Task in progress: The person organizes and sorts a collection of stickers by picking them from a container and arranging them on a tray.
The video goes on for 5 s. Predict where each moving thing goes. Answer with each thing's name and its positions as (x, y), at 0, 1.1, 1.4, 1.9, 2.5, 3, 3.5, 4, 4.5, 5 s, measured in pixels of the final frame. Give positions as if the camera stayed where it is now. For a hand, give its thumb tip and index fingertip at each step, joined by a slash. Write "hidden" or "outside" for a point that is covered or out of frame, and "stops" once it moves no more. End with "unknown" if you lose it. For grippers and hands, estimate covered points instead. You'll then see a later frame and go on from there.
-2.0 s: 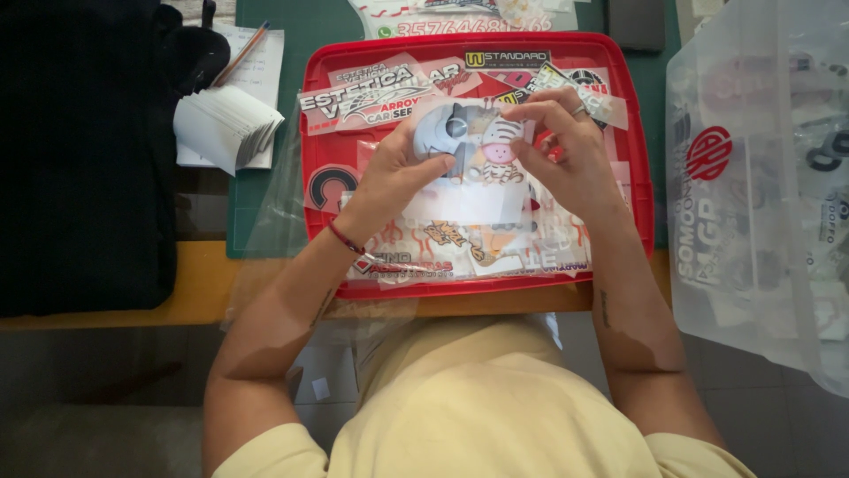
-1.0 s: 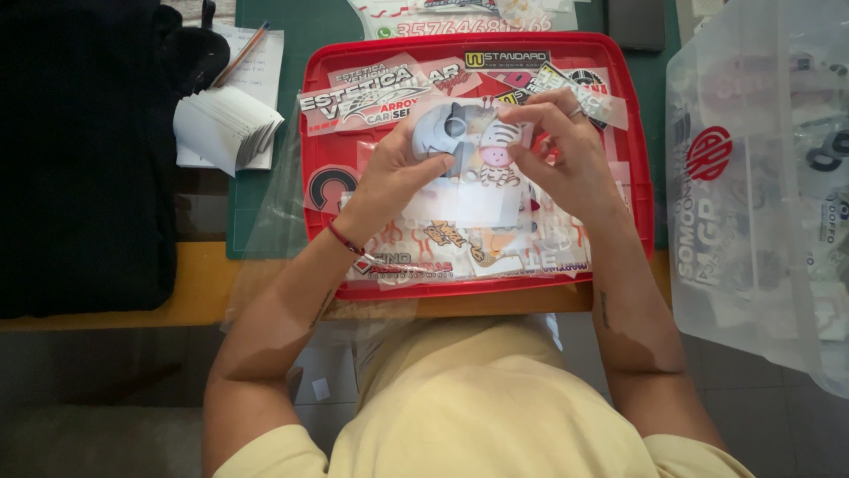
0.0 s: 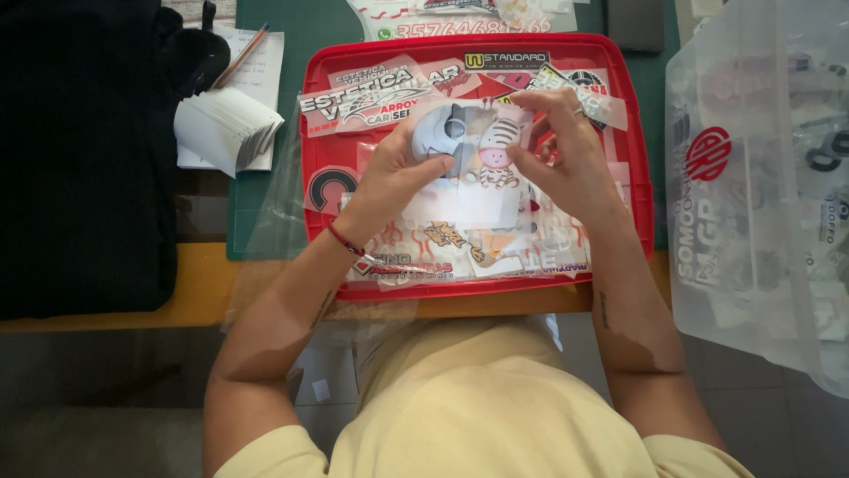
right hand: (508, 153)/(515, 99) (500, 158)/(498, 147) (500, 157)/(502, 143) (499, 159)/(500, 136) (499, 157)/(499, 135) (492, 157)/(501, 123) (491, 162)/(529, 79) (497, 160)/(523, 77) (503, 151)/(540, 73) (502, 150)/(542, 76)

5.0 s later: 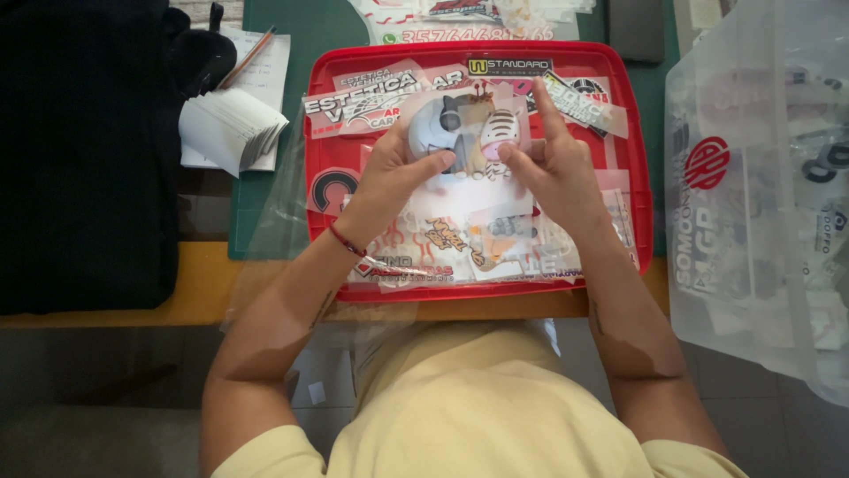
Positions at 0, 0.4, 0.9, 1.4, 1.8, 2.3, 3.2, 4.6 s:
right hand: (502, 152)/(542, 80) (501, 152)/(538, 83) (502, 153)/(532, 88) (500, 155)/(529, 88) (499, 155)/(530, 88) (498, 155)/(529, 90) (497, 155)/(529, 88) (497, 155)/(511, 94)

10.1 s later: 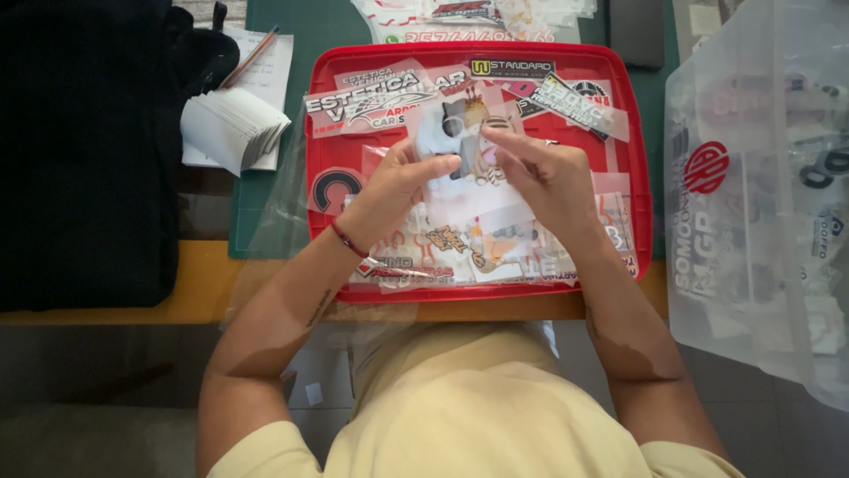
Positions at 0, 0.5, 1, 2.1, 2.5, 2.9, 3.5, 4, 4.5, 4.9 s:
zebra and giraffe stickers: (488, 154) (473, 157) (463, 161) (464, 169) (465, 169) (456, 169) (464, 178) (475, 182) (564, 135) (514, 196)
black raccoon sticker: (459, 142) (454, 145) (448, 145) (449, 143) (447, 141) (443, 139) (451, 146) (453, 151) (400, 94) (414, 95)
light blue sticker sheet: (436, 142) (430, 142) (425, 142) (427, 137) (426, 135) (422, 134) (430, 141) (434, 144) (371, 99) (385, 100)
left hand: (452, 163)/(454, 142) (462, 167)/(453, 145) (461, 164)/(449, 142) (455, 162)/(445, 128) (457, 160)/(444, 124) (454, 157)/(438, 120) (456, 167)/(444, 129) (460, 175)/(453, 141) (400, 114)/(386, 87) (412, 118)/(402, 88)
right hand: (498, 159)/(482, 132) (493, 159)/(472, 138) (493, 161)/(471, 140) (494, 164)/(497, 168) (492, 163)/(492, 162) (505, 152)/(497, 136) (509, 144)/(504, 132) (500, 151)/(512, 146) (603, 109)/(603, 112) (531, 157)/(526, 166)

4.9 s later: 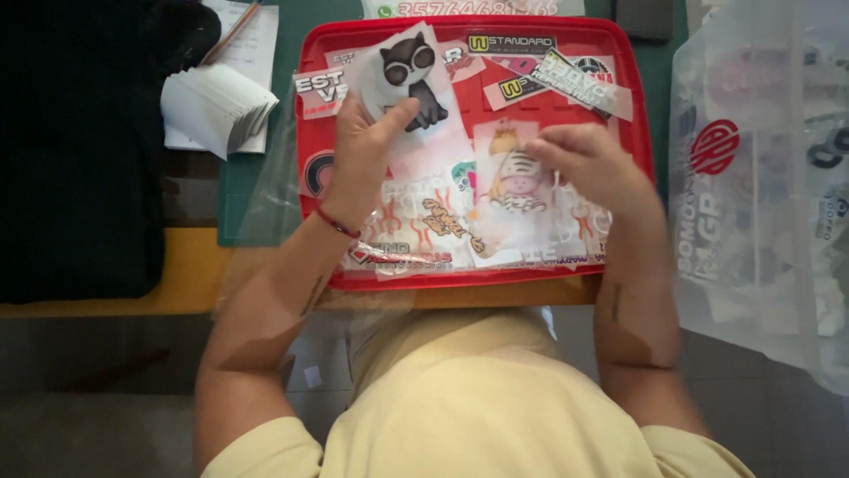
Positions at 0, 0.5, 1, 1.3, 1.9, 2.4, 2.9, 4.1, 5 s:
black raccoon sticker: (413, 85) (419, 92) (443, 115) (468, 149) (474, 157) (488, 144) (493, 146) (549, 106) (522, 174)
light blue sticker sheet: (383, 90) (389, 96) (414, 114) (438, 141) (446, 148) (450, 141) (451, 139) (444, 128) (447, 126)
left hand: (411, 109)/(401, 79) (416, 115)/(407, 85) (452, 137)/(434, 103) (469, 174)/(463, 142) (467, 181)/(468, 147) (450, 163)/(456, 154) (448, 157)/(452, 152) (436, 142)/(443, 117) (440, 137)/(434, 119)
right hand: (532, 149)/(527, 158) (529, 156)/(533, 127) (524, 150)/(524, 126) (511, 128)/(510, 103) (494, 145)/(505, 102) (525, 119)/(501, 105) (521, 116)/(515, 105) (583, 97)/(593, 78) (529, 153)/(535, 145)

